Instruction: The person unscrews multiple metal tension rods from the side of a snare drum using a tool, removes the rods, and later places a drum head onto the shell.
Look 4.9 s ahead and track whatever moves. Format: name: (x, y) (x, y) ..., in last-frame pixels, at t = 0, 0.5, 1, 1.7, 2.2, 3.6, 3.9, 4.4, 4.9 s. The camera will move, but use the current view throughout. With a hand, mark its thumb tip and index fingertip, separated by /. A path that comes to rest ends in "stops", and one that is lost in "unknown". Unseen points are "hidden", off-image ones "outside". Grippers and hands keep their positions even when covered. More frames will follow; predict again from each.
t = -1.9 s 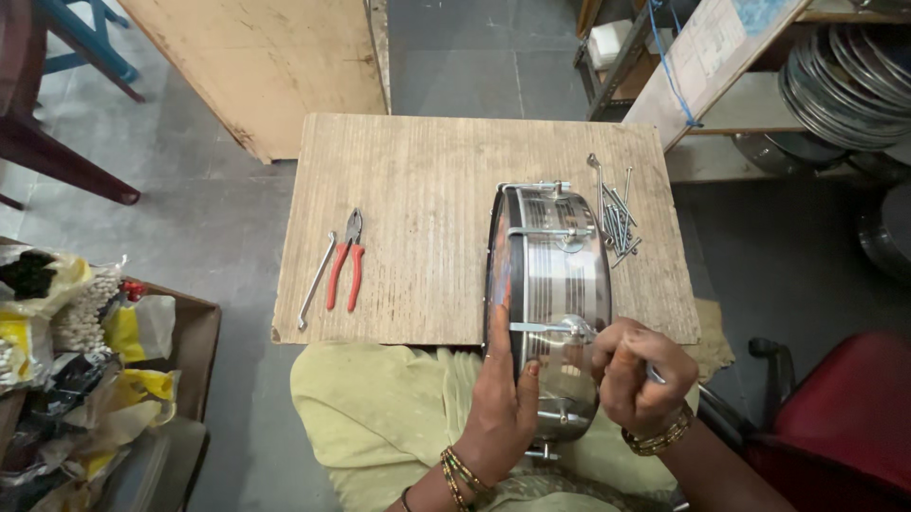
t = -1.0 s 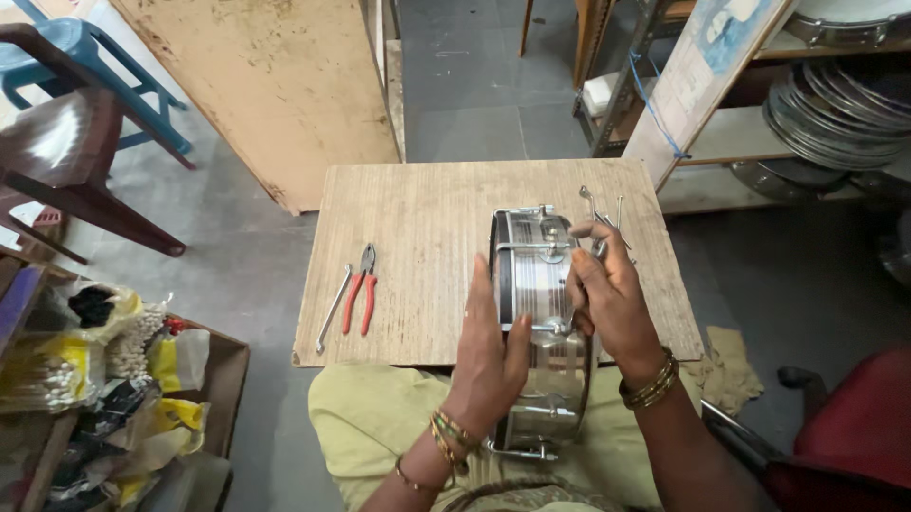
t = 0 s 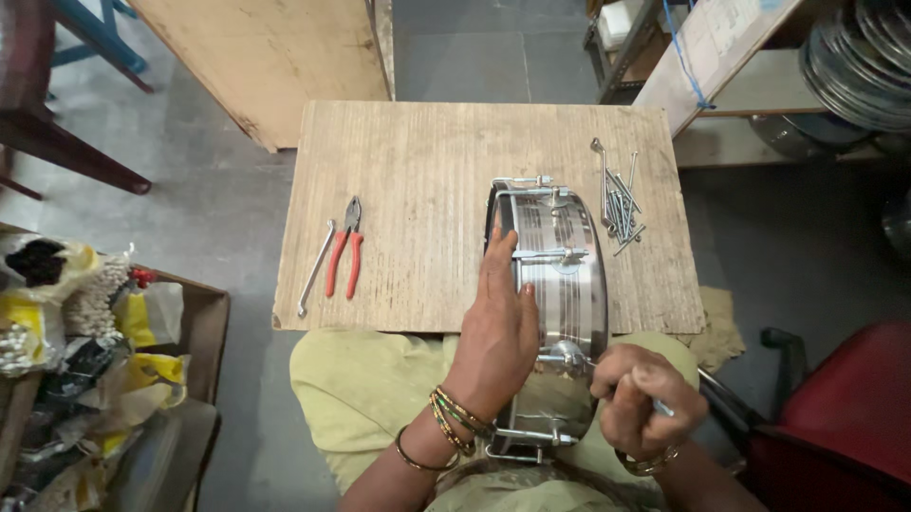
chrome snare drum: (549, 313) (548, 327) (519, 312) (500, 292) (526, 277) (493, 288) (496, 298) (506, 301) (503, 302)
silver open-end wrench: (623, 384) (619, 319) (603, 338) hidden hidden (555, 320) (550, 231) (559, 310) (572, 297)
left hand: (527, 292)/(506, 233) (528, 300)/(502, 237) (467, 290)/(445, 251) (444, 314)/(431, 282) (472, 341)/(455, 288) (482, 320)/(448, 272) (481, 320)/(448, 274) (489, 331)/(455, 283) (482, 327)/(450, 278)
right hand: (631, 381)/(648, 369) (615, 294)/(607, 265) (613, 293)/(611, 309) (540, 297)/(533, 303) (540, 293)/(532, 297) (553, 305)/(555, 295) (548, 199)/(545, 169) (551, 300)/(558, 282) (572, 279)/(586, 257)

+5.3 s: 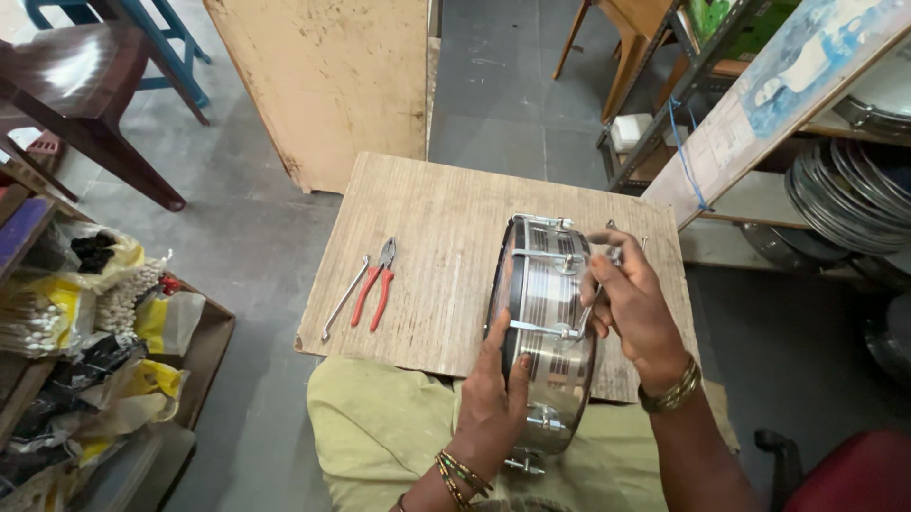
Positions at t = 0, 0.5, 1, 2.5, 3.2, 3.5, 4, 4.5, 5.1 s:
silver open-end wrench: (599, 290) (605, 321) (620, 346) (587, 319) (584, 293) (602, 301) (589, 303) (593, 338) (631, 337)
right hand: (600, 256)/(591, 238) (598, 310)/(607, 283) (610, 330)/(611, 319) (587, 304)/(589, 278) (580, 277)/(580, 253) (606, 274)/(608, 248) (587, 287)/(588, 260) (601, 325)/(595, 329) (628, 320)/(623, 309)

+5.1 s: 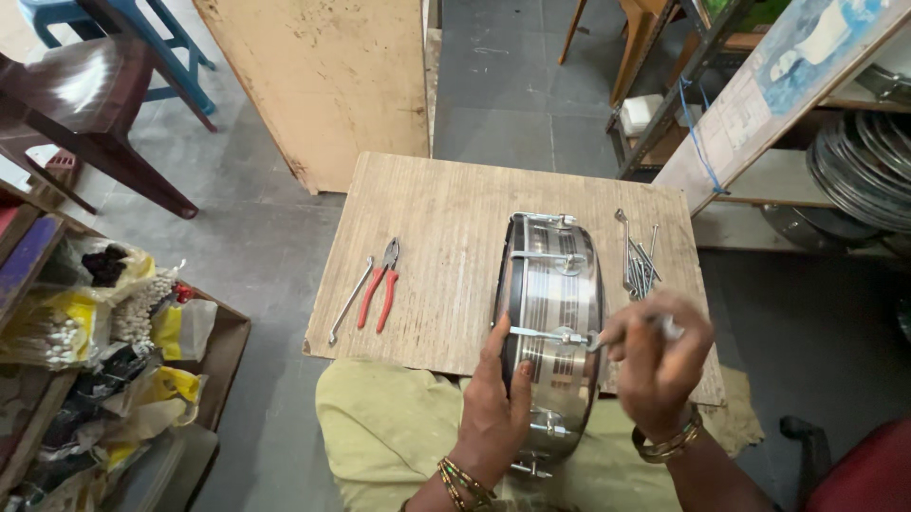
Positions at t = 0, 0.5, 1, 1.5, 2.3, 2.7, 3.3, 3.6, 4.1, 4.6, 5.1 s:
chrome snare drum: (549, 338) (550, 346) (546, 338) (549, 337) (547, 335) (540, 348) (535, 322) (532, 317) (550, 332) (553, 341) (545, 330)
silver open-end wrench: (633, 333) (593, 295) (600, 342) (597, 291) (612, 320) (623, 318) (608, 343) (594, 292) (643, 296) (570, 361) (611, 318)
right hand: (630, 315)/(625, 304) (585, 274)/(580, 240) (595, 335)/(611, 316) (591, 269)/(593, 238) (607, 311)/(622, 285) (616, 296)/(634, 270) (604, 326)/(600, 346) (591, 268)/(586, 243) (650, 277)/(668, 249) (593, 368)/(589, 366) (606, 309)/(618, 285)

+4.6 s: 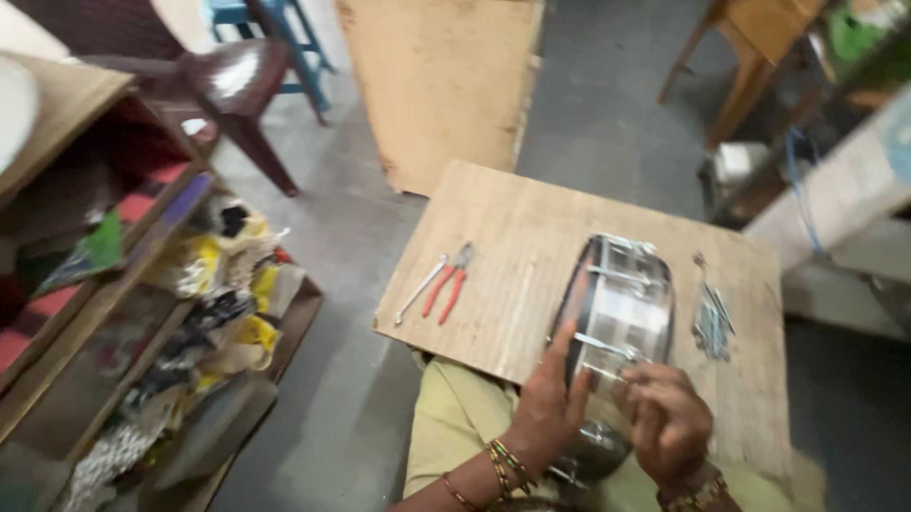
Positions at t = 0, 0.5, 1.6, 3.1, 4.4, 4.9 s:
chrome snare drum: (612, 356) (606, 344) (605, 339) (580, 375) (578, 349) (609, 366)
silver open-end wrench: (626, 377) (676, 346) (677, 348) (648, 453) hidden (757, 374)
left hand: (585, 374)/(566, 321) (580, 373)/(565, 323) (580, 386)/(564, 331) (546, 323)/(534, 278) (545, 339)/(526, 288) (574, 367)/(552, 310)
right hand: (648, 388)/(645, 386) (672, 336)/(688, 315) (679, 335)/(692, 325) (650, 401)/(650, 424) (615, 365)/(593, 369) (775, 357)/(787, 337)

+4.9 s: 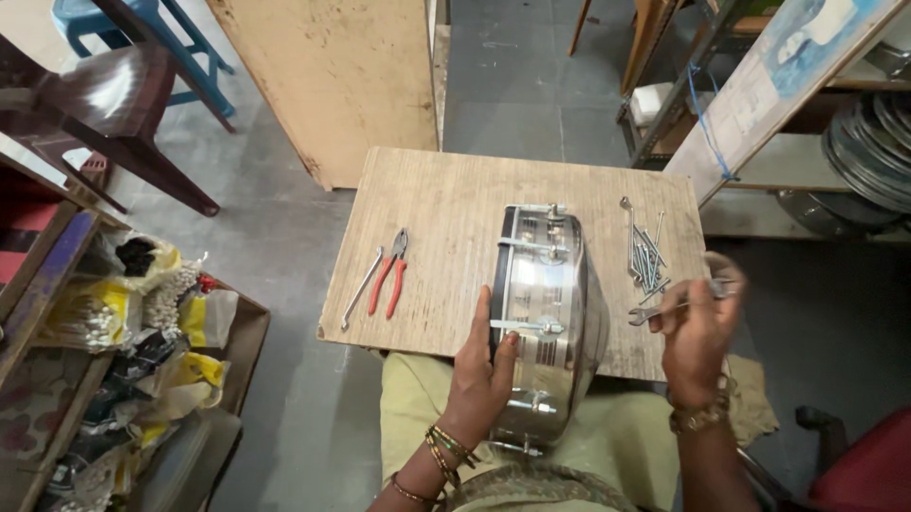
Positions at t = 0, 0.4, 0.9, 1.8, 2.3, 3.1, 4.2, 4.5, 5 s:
silver open-end wrench: (679, 302) (619, 348) (604, 311) (607, 321) (608, 334) (600, 326) (624, 377) (598, 365) (624, 370)
left hand: (512, 336)/(482, 285) (516, 341)/(483, 288) (526, 358)/(492, 300) (533, 375)/(501, 316) (536, 377)/(505, 317) (533, 376)/(503, 316) (527, 369)/(497, 314) stops
right hand: (691, 283)/(699, 262) (625, 340)/(645, 320) (607, 289)/(607, 267) (603, 301)/(603, 268) (604, 325)/(607, 296) (598, 309)/(595, 285) (613, 369)/(629, 350) (588, 359)/(594, 349) (616, 358)/(630, 342)

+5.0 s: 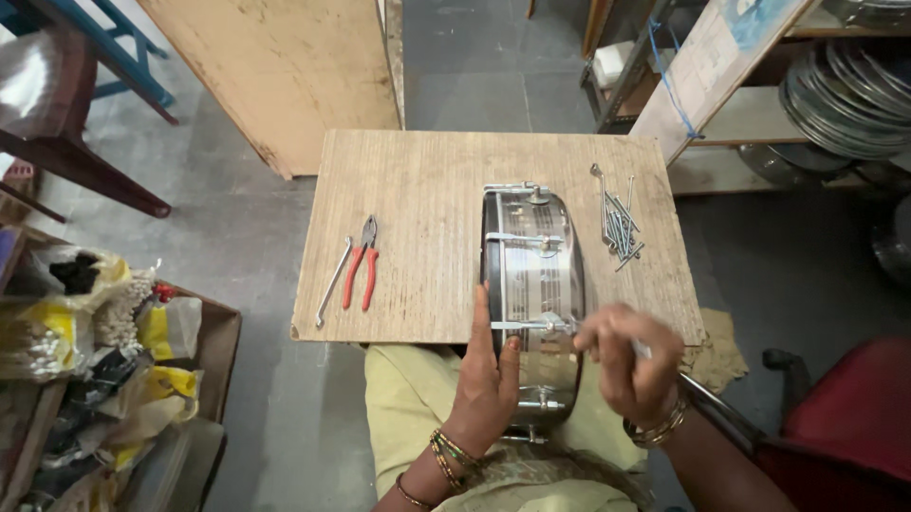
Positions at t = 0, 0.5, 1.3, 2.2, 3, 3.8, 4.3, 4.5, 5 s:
silver open-end wrench: (609, 340) (599, 294) (577, 283) (585, 313) (589, 326) (597, 353) (641, 337) (597, 363) (601, 309)
left hand: (513, 341)/(476, 288) (519, 344)/(485, 286) (523, 346)/(489, 289) (514, 345)/(478, 289) (516, 348)/(485, 289) (524, 353)/(495, 296) stops
right hand: (600, 328)/(615, 311) (596, 278)/(597, 247) (574, 271)/(569, 242) (581, 295)/(586, 271) (581, 309)/(586, 288) (588, 344)/(596, 328) (651, 321)/(664, 307) (599, 366)/(612, 367) (590, 299)/(595, 273)

